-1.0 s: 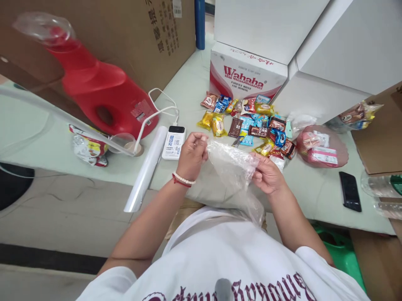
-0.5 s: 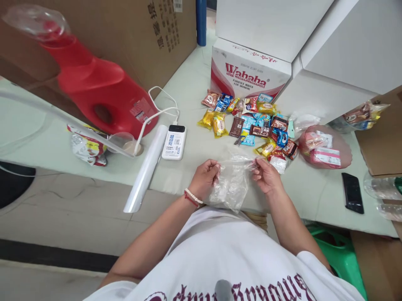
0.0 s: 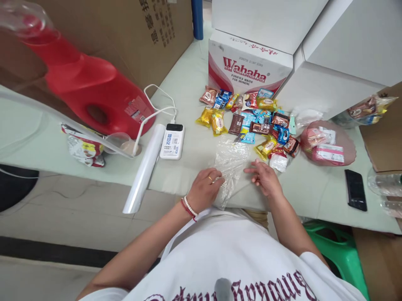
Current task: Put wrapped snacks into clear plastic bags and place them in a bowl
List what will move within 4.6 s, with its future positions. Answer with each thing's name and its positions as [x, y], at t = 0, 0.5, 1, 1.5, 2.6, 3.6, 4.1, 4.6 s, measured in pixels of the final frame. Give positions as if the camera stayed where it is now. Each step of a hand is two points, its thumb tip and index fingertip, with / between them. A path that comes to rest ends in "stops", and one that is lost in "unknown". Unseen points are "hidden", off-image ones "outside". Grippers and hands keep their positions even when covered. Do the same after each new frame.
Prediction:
clear plastic bag: [231, 170] [230, 170] [222, 170] [222, 176] [227, 175] [233, 178] [247, 170] [256, 178]
left hand: [217, 182]/[224, 180] [215, 180]/[222, 176] [200, 197]/[192, 212] [204, 197]/[204, 203] [212, 188]/[210, 200] [213, 191]/[217, 170] [235, 164]/[232, 147] [239, 179]/[245, 169]
right hand: [251, 160]/[250, 164] [246, 171]/[247, 170] [224, 205]/[222, 197] [232, 197]/[228, 195] [218, 194]/[219, 196] [252, 177]/[253, 181] [263, 183]/[264, 186] [283, 187]/[283, 180]

